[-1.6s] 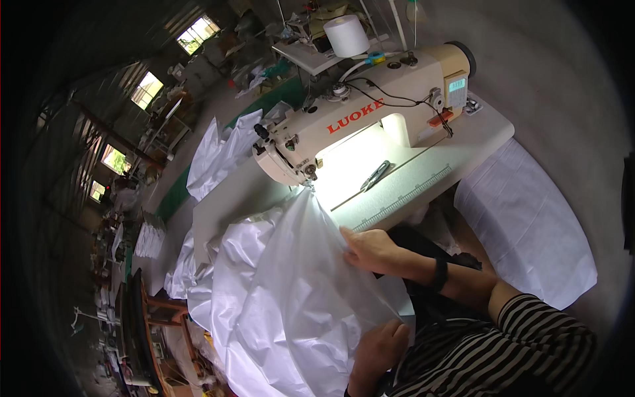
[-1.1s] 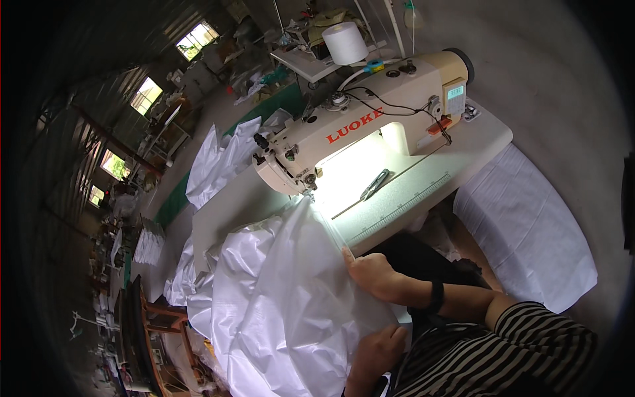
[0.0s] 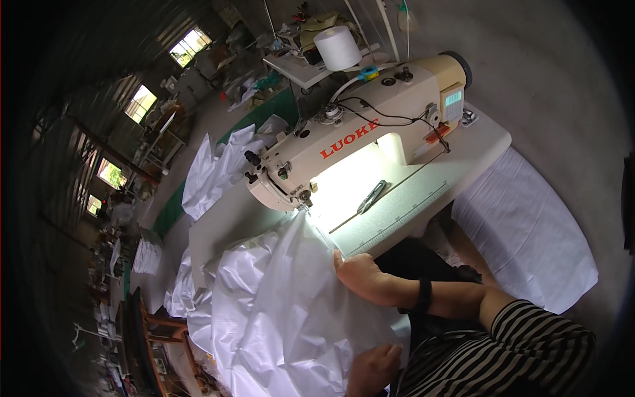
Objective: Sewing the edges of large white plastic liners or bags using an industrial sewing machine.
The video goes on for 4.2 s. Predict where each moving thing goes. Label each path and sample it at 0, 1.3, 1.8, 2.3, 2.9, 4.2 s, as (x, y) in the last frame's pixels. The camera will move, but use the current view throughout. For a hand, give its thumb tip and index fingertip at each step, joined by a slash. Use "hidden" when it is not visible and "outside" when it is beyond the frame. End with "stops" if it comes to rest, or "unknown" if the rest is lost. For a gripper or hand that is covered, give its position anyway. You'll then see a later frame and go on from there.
large white plastic liner: (285, 313) (279, 298) (274, 299) (270, 291) (263, 289) (272, 311)
left hand: (394, 355)/(396, 355) (372, 338)/(375, 332) (363, 316)/(364, 311) (263, 315)/(244, 308) (293, 332)/(289, 328) (341, 357)/(343, 356)
right hand: (352, 268)/(339, 251) (342, 262)/(326, 239) (341, 266)/(329, 246) (338, 271)/(326, 250) (373, 289)/(368, 268) (401, 342)/(403, 335)

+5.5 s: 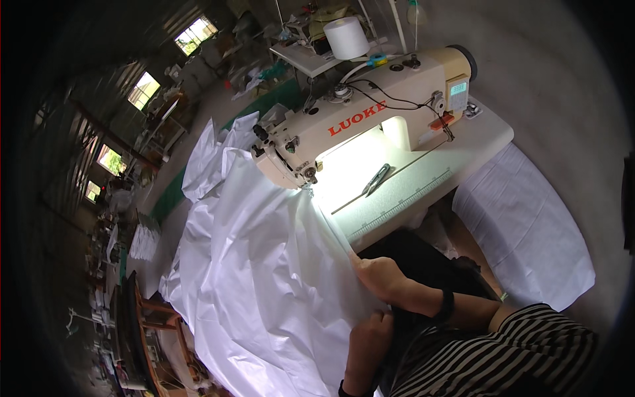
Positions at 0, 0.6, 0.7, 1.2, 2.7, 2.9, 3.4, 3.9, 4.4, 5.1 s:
large white plastic liner: (266, 273) (252, 266) (249, 265) (250, 266) (252, 262) (249, 260) (246, 254) (240, 254) (247, 263) (249, 261)
left hand: (385, 324)/(385, 324) (348, 276)/(350, 270) (348, 272)/(348, 266) (346, 280)/(346, 274) (344, 271)/(350, 253) (339, 260)/(339, 241) (309, 249)/(301, 232) (310, 242)/(303, 233) (337, 268)/(330, 261) (358, 260)/(357, 252)
right hand: (364, 270)/(354, 250) (333, 235)/(329, 223) (329, 228)/(325, 217) (339, 231)/(329, 215) (349, 243)/(354, 232) (352, 243)/(348, 233) (342, 247)/(336, 230) (325, 226)/(325, 218) (345, 242)/(336, 223) (356, 235)/(360, 228)

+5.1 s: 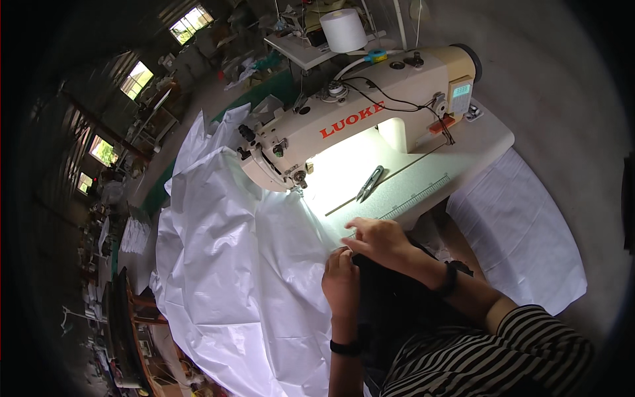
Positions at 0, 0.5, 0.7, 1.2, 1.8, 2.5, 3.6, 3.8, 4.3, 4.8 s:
left hand: (349, 266)/(348, 257) (345, 270)/(344, 259) (340, 270)/(339, 260) (326, 270)/(314, 247) (337, 253)/(333, 247) (328, 265)/(327, 248) (346, 278)/(345, 264) (349, 277)/(347, 264) (300, 263)/(282, 245) (295, 239)/(291, 226)
right hand: (347, 241)/(351, 233) (339, 240)/(342, 233) (336, 237)/(334, 219) (335, 246)/(327, 224) (344, 243)/(336, 254) (334, 234)/(323, 236) (346, 252)/(338, 248) (350, 251)/(341, 249) (343, 260)/(335, 251) (331, 247)/(322, 234)

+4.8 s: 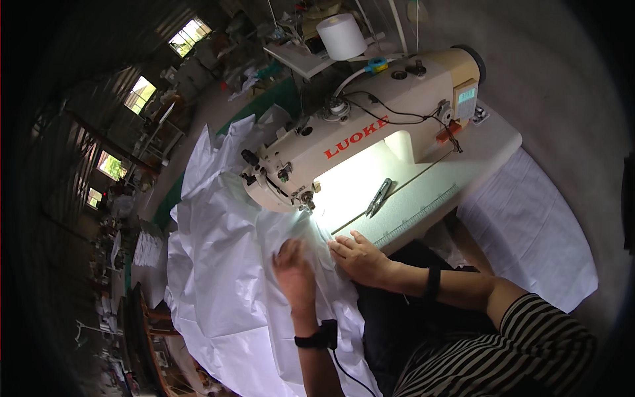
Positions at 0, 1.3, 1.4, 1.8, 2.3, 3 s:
metal thread snips: (379, 198) (379, 198) (379, 198) (379, 198) (379, 198) (370, 207)
left hand: (307, 255)/(302, 243) (308, 235)/(300, 217) (308, 234)/(299, 217) (319, 233)/(292, 215) (326, 241)/(298, 216) (306, 231)/(288, 214)
right hand: (343, 262)/(333, 249) (325, 241)/(319, 227) (327, 242)/(320, 229) (322, 202)/(324, 200) (323, 195)/(326, 198) (372, 210)/(378, 202)

